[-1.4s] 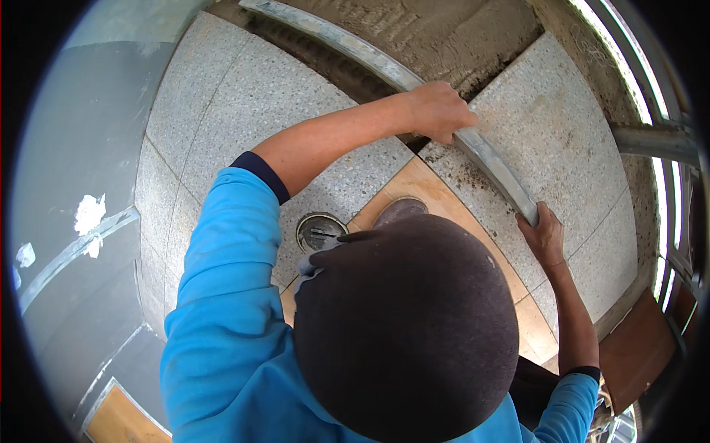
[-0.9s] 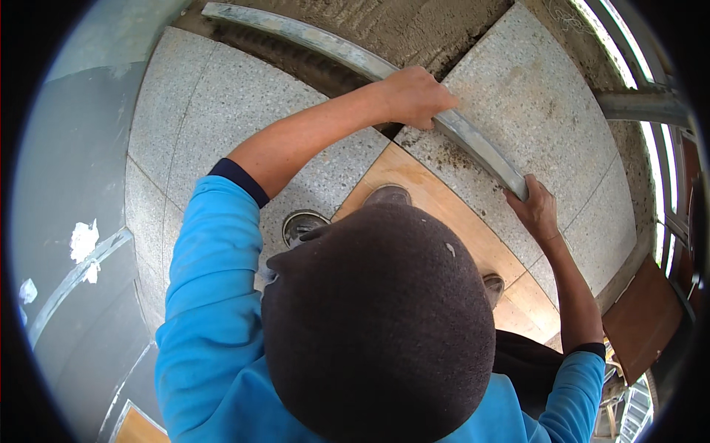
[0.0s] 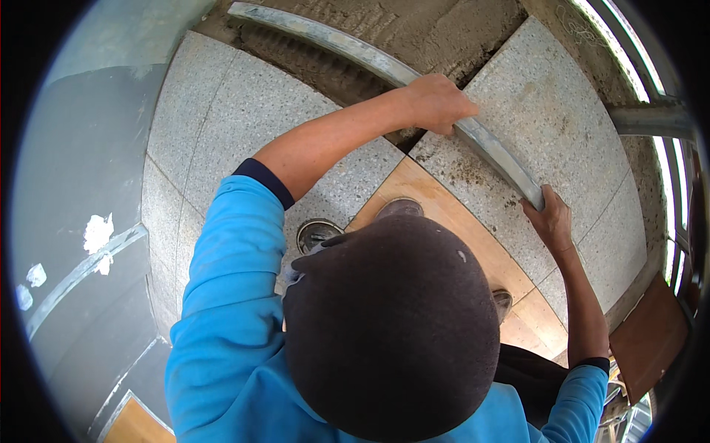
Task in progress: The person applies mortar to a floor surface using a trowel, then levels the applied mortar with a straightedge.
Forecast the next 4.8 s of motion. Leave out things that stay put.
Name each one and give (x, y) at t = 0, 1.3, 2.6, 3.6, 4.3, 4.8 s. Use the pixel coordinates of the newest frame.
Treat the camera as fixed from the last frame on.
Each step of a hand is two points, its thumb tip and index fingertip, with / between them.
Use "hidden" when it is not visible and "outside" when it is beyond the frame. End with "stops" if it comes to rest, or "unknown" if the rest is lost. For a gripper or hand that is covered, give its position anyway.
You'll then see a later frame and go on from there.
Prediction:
long metal notched straightedge: (406, 78) (415, 65) (430, 46) (441, 39) (452, 30) (460, 24)
left hand: (450, 130)/(458, 116) (459, 113)/(468, 100) (472, 98)/(478, 82) (481, 88)/(489, 73) (487, 79)/(501, 62) (494, 69)/(507, 55)
right hand: (527, 201)/(542, 198) (536, 189)/(551, 186) (544, 178)/(558, 172) (553, 168)/(567, 165) (558, 159)/(570, 155) (564, 153)/(576, 149)

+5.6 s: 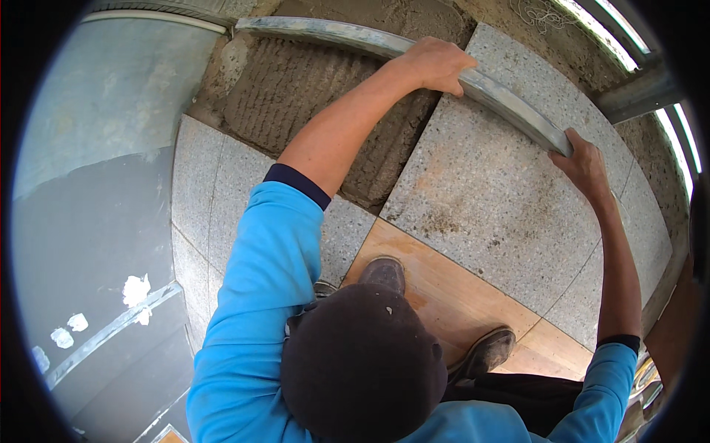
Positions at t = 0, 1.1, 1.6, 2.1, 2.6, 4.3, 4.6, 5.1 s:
long metal notched straightedge: (413, 49) (438, 38) (438, 26) (439, 19) (441, 14) (498, 32) (502, 29) (519, 27)
left hand: (460, 90)/(469, 65) (469, 71)/(477, 42) (473, 63)/(482, 35) (478, 57)/(488, 29) (480, 52)/(488, 23) (481, 33)/(496, 13) (483, 21)/(502, 10) (494, 9)/(508, 1)
right hand: (555, 154)/(568, 146) (563, 136)/(573, 129) (567, 126)/(576, 116) (572, 118)/(581, 109) (572, 113)/(579, 99) (567, 111)/(577, 106) (564, 111)/(576, 104) (570, 103)/(581, 95)

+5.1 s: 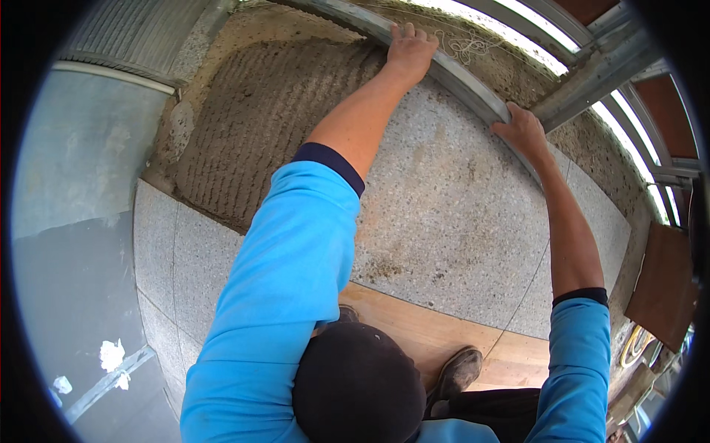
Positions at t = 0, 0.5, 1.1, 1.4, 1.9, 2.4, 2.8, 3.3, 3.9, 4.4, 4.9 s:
long metal notched straightedge: (442, 64) (446, 27) outside outside (394, 0) (411, 8) (400, 3) (382, 16) (393, 24) (382, 32) (388, 36)
left hand: (417, 50)/(431, 39) (417, 21)/(424, 6) (368, 2)/outside outside (362, 17)/outside (394, 16)/(428, 32) (414, 9)/(433, 19) (403, 21)/(426, 30) (409, 32)/(431, 38) (405, 37)/(425, 42) (407, 43)/(429, 46)
right hand: (497, 127)/(508, 117) (522, 92)/(531, 79) (506, 30)/(502, 9) (503, 23)/(509, 13) (459, 4)/(484, 15) (459, 2)/(496, 20) outside/(496, 27) (440, 1)/(485, 28) (447, 14)/(487, 48) (447, 24)/(485, 55) (447, 32)/(489, 65)

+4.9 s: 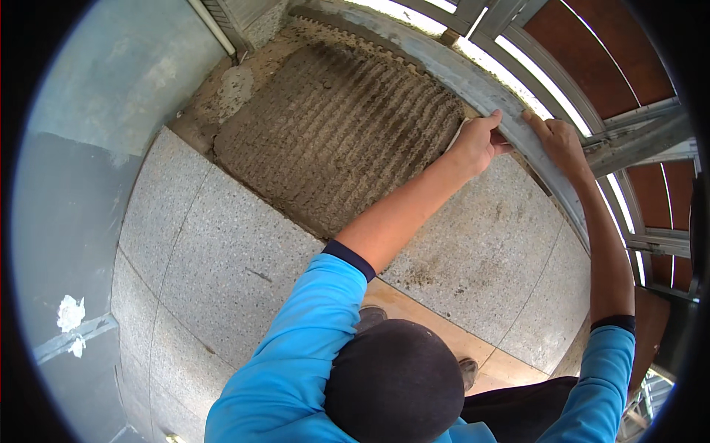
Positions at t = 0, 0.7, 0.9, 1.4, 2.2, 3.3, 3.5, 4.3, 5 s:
long metal notched straightedge: (488, 97) (595, 89) (657, 94) hidden hidden hidden hidden hidden hidden
left hand: (499, 108)/(507, 114) (600, 111)/(575, 118) (552, 163)/(518, 139) outside outside unknown
right hand: (528, 112)/(540, 140) (633, 123)/(642, 122) unknown

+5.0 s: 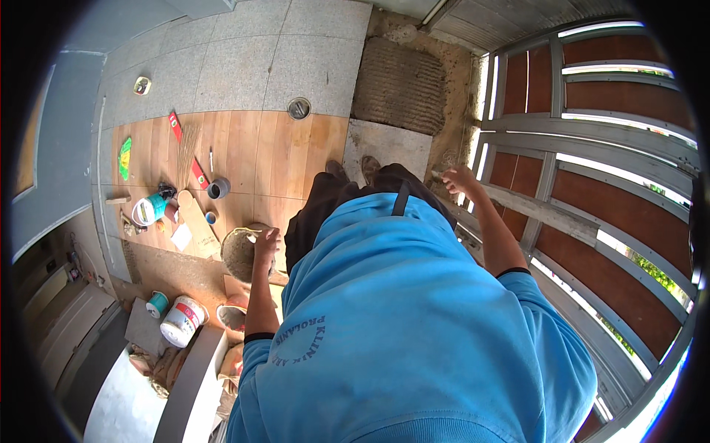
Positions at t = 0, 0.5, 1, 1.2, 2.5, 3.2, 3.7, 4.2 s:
left hand: (278, 230)/(280, 231) (295, 247)/(296, 247) (308, 255)/(312, 255) (312, 261)/(315, 261) (330, 283)/(330, 283) (314, 293)/(321, 292) (283, 266)/(280, 269) (274, 252)/(271, 253)
right hand: (443, 175)/(443, 178) (449, 191)/(450, 194) (453, 173)/(453, 174) (452, 174)/(453, 176) (446, 158)/(448, 159) (420, 159)/(424, 159) (392, 179)/(397, 179) (404, 187)/(411, 188)

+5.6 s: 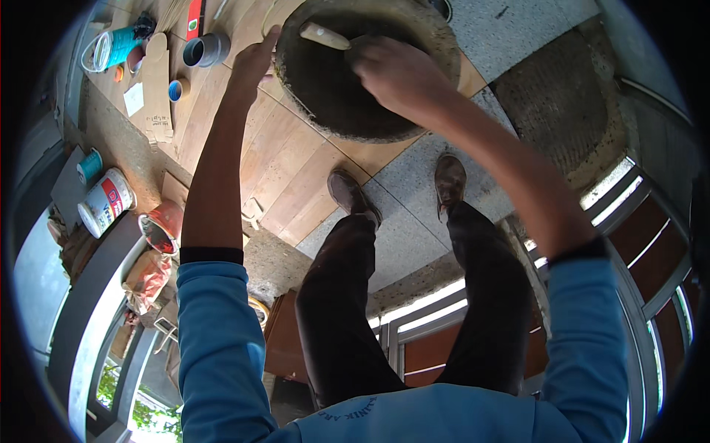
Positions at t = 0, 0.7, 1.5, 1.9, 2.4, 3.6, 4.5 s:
large black mortar bucket: (366, 69) (392, 99) (438, 118) (433, 113) (395, 59) hidden (369, 52)
mortar-covered trowel with wooden handle: (349, 47) (400, 43) (446, 84) (438, 100) (529, 110) stops
left hand: (274, 28)/(275, 53) (338, 49)/(314, 67) (457, 77)/(424, 90) (443, 68)/(416, 81) (367, 14)/(346, 10) unknown
right hand: (370, 80)/(372, 76) (429, 47)/(437, 42) (471, 92)/(473, 85) (473, 104)/(473, 93) (554, 151)/(553, 148) (540, 134)/(543, 133) (548, 129)/(554, 132)

